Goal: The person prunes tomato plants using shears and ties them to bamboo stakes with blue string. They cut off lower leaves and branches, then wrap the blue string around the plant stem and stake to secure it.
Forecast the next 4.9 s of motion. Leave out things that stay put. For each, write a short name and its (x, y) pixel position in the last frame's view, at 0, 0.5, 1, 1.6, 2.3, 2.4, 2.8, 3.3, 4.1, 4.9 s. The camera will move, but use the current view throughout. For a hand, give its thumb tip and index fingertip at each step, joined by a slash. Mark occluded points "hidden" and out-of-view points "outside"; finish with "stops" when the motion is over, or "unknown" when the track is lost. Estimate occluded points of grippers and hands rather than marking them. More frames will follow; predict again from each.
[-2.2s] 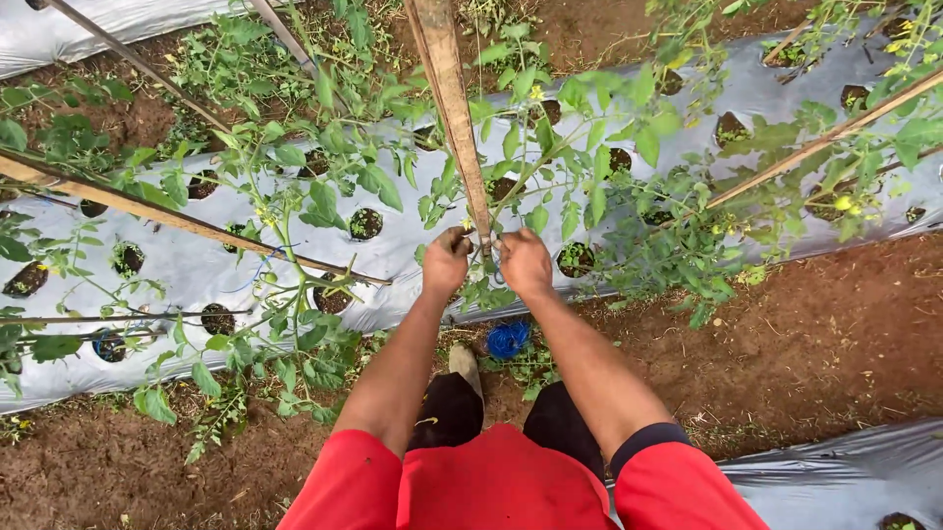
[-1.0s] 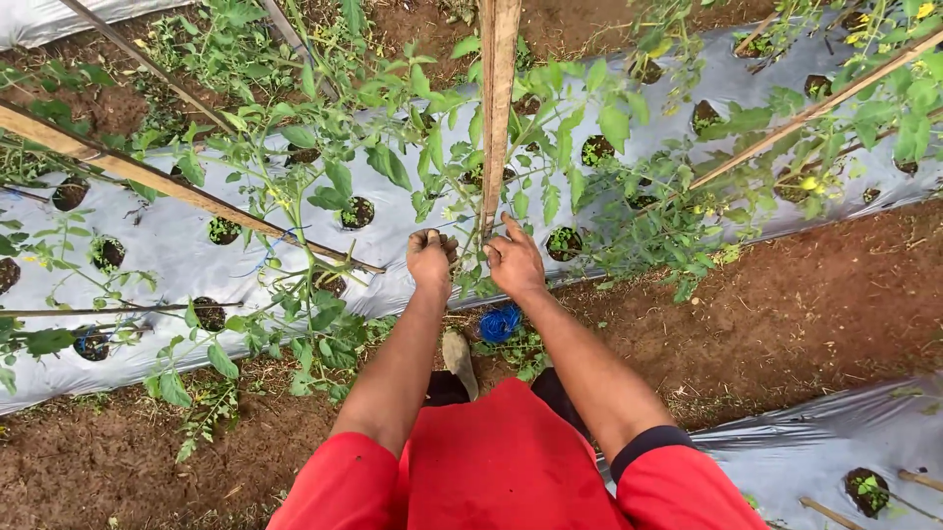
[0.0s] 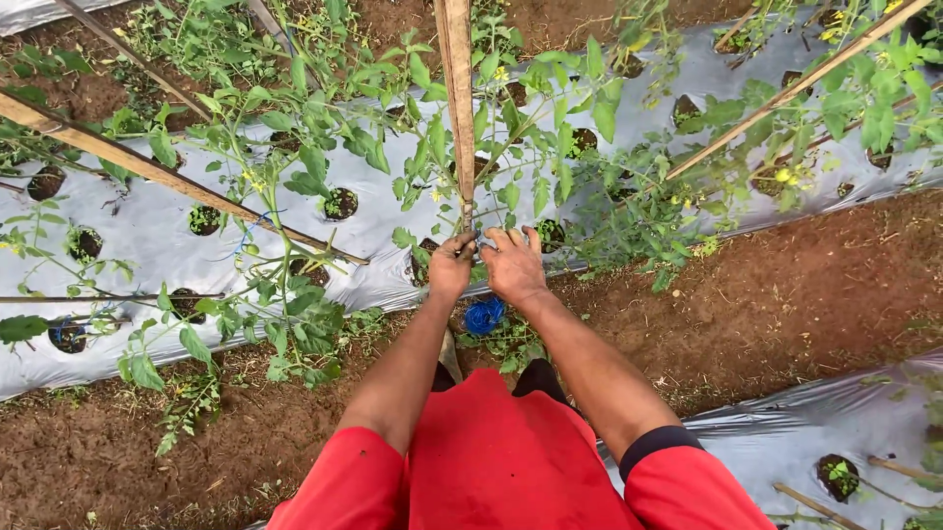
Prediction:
short piece of blue string: (479, 241) hidden hidden (469, 241) (475, 229) (473, 230) (469, 214) (469, 236) hidden hidden
left hand: (471, 243)/(475, 234) (471, 241)/(479, 237) (459, 234)/(466, 238) (468, 246)/(473, 244) (461, 242)/(467, 240) (454, 248)/(460, 241) (425, 239)/(431, 232) (458, 241)/(467, 239) (465, 236)/(473, 241) (465, 244)/(468, 242)
right hand: (486, 254)/(488, 260) (470, 245)/(478, 240) (468, 242)/(466, 231) (483, 242)/(474, 243) (486, 238)/(487, 244) (481, 239)/(484, 240) (502, 236)/(497, 231) (476, 257)/(475, 251) (463, 239)/(465, 236) (480, 240)/(458, 229)

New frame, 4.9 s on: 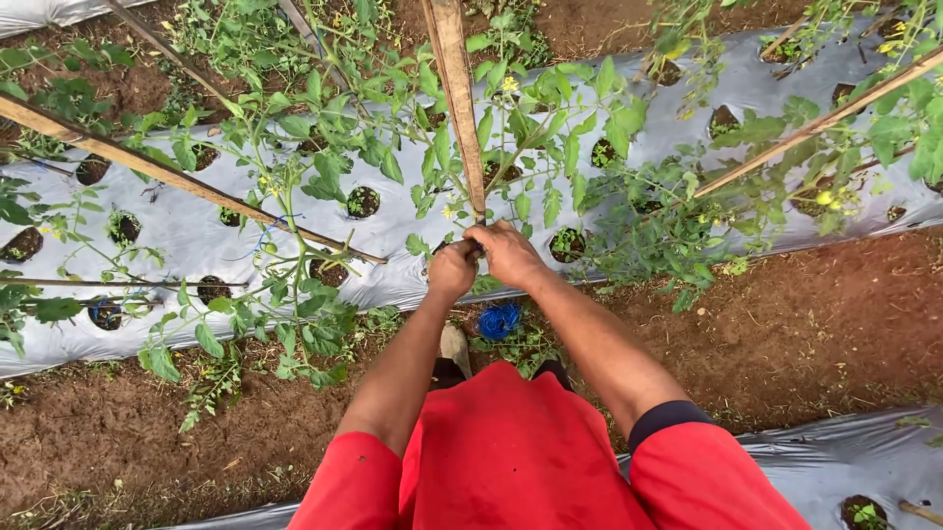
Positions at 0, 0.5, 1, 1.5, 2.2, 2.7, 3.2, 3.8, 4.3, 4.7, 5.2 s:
left hand: (475, 254)/(479, 252) (455, 255)/(452, 258) (431, 246)/(432, 251) (432, 276)/(428, 273) (485, 415)/(480, 412) (478, 437)/(477, 432) (507, 415)/(503, 411) (605, 401)/(599, 398) (565, 328)/(557, 324) (528, 267)/(510, 252) (517, 270)/(510, 270)
right hand: (488, 253)/(466, 240) (512, 240)/(509, 238) (526, 235)/(518, 233) (550, 258)/(539, 255) (594, 363)/(598, 358) (593, 363)/(600, 361) (632, 354)/(631, 345) (695, 344)/(687, 334) (610, 312)/(605, 303) (553, 288)/(550, 280) (554, 290)/(552, 283)

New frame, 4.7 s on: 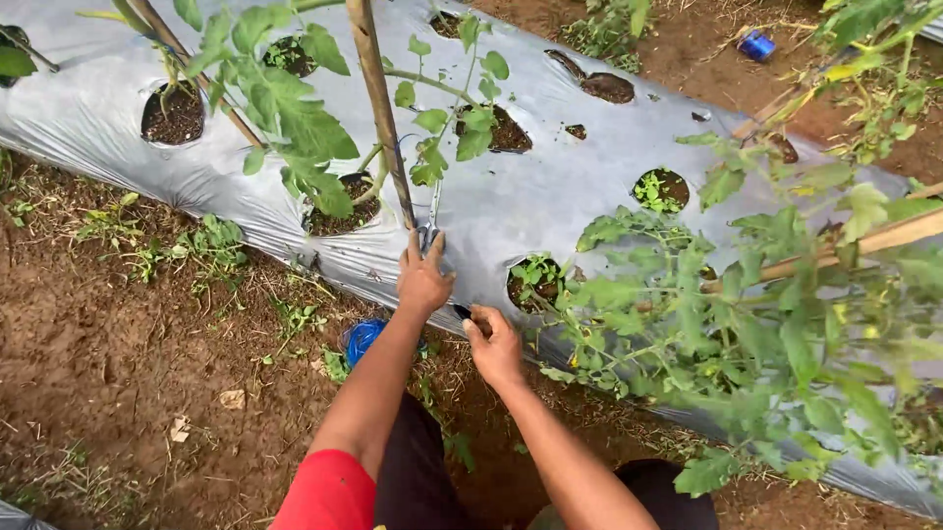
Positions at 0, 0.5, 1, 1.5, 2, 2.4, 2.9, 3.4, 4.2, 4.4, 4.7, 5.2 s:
metal scissors with dark handles: (432, 221) (419, 246) (502, 326) (512, 372) (617, 432) (632, 432) (603, 412) (596, 377) (565, 378) (552, 373) (542, 369) (540, 359)
small tomato sprig with a yellowed leaf: hidden hidden hidden hidden hidden hidden hidden (575, 338) (535, 331) (521, 330) (515, 332) (511, 334)
left hand: (454, 273)/(440, 233) (440, 282)/(430, 276) (497, 345)/(499, 358) (503, 393)/(496, 404) (595, 424)/(575, 370) (585, 382)/(581, 377) (543, 362)/(542, 357) (525, 358)/(557, 319) (512, 341)/(524, 334) (499, 339)/(508, 335) stops
right hand: (469, 324)/(472, 309) (472, 334)/(475, 321) (500, 349)/(495, 336) (509, 404)/(515, 380) (617, 471)/(648, 444) (632, 462)/(652, 440) (594, 446)/(608, 422) (595, 402)/(603, 387) (563, 401)/(572, 390) (554, 399)/(562, 384) (540, 376)/(539, 377) (535, 366)/(540, 363)

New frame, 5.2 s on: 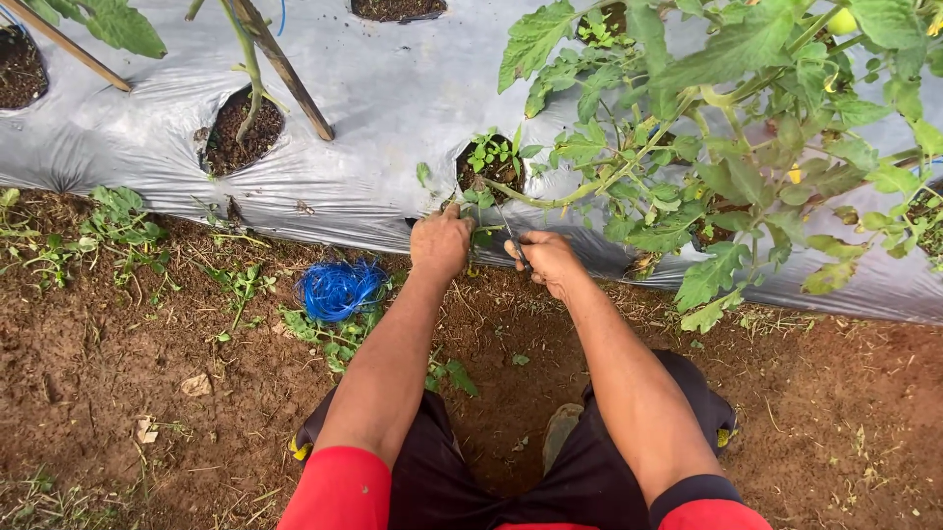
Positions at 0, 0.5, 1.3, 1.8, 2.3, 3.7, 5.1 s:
metal scissors with dark handles: (513, 240) (493, 234) (619, 251) (618, 257) (617, 263) hidden (586, 211)
small tomato sprig with a yellowed leaf: (473, 218) (436, 255) hidden hidden hidden hidden hidden
thin leafy tomato shoot: hidden hidden (581, 210) (577, 204) (571, 214) (503, 345) (503, 345)
bunch of leafy tomato branches: hidden hidden hidden hidden hidden (579, 131) (568, 153)
left hand: (457, 233)/(469, 230) (426, 264)/(419, 263) (593, 273)/(581, 253) (605, 245)/(594, 236) (548, 238)/(546, 248) (559, 163)/(602, 144) (552, 180)/(547, 178)
right hand: (507, 245)/(515, 244) (500, 255)/(502, 242) (633, 242)/(629, 257) (639, 258)/(656, 270) (611, 265)/(634, 261) (611, 231)/(617, 230) (580, 244)/(591, 239)

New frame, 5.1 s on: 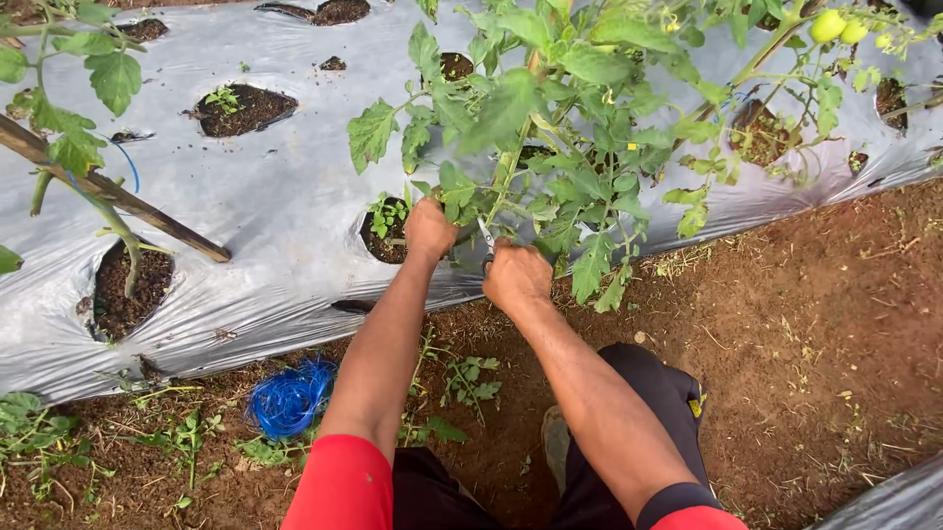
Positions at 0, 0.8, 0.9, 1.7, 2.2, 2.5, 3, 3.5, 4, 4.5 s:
metal scissors with dark handles: (488, 240) (517, 258) (516, 258) (528, 259) (584, 292) (628, 259) (647, 213) (628, 217) (627, 267) (565, 298)
bunch of leafy tomato branches: (454, 194) (446, 242) (446, 243) (455, 254) (495, 284) (568, 284) (586, 266) (577, 268) (521, 308) (479, 382)
left hand: (450, 222)/(445, 221) (480, 240)/(472, 238) (481, 240)/(471, 234) (484, 250)/(478, 240) (528, 275)/(512, 266) (579, 272)/(554, 258) (579, 248)/(551, 223) (574, 271)/(562, 262) (521, 314)/(515, 312) (454, 397)/(432, 375)
right hand: (494, 270)/(502, 261) (512, 279)/(530, 266) (510, 278)/(526, 269) (521, 277)/(531, 275) (590, 316)/(603, 282) (632, 288)/(652, 265) (660, 243)/(664, 210) (636, 233)/(630, 208) (634, 278)/(630, 254) (569, 308)/(564, 284)

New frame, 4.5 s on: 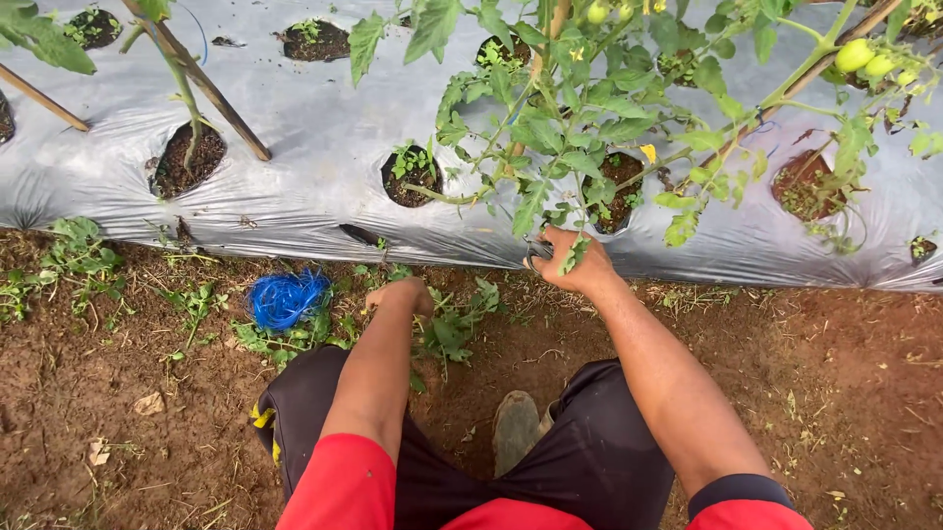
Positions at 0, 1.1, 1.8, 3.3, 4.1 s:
metal scissors with dark handles: (536, 249) (454, 172) (486, 148) (453, 200) (538, 234)
bunch of leafy tomato branches: (449, 321) (439, 344) stops
tomato branch with dark green leaves: (464, 100) (503, 93) (500, 67) (416, 196) (416, 302)
left hand: (423, 328)/(413, 306) (493, 126)/(491, 114) (459, 114)/(473, 62) (383, 214)/(384, 212) (457, 174)/(461, 172)
right hand: (535, 256)/(541, 239) (444, 183)/(457, 178) (480, 163)/(480, 165) (436, 204)/(451, 206) (529, 239)/(535, 233)

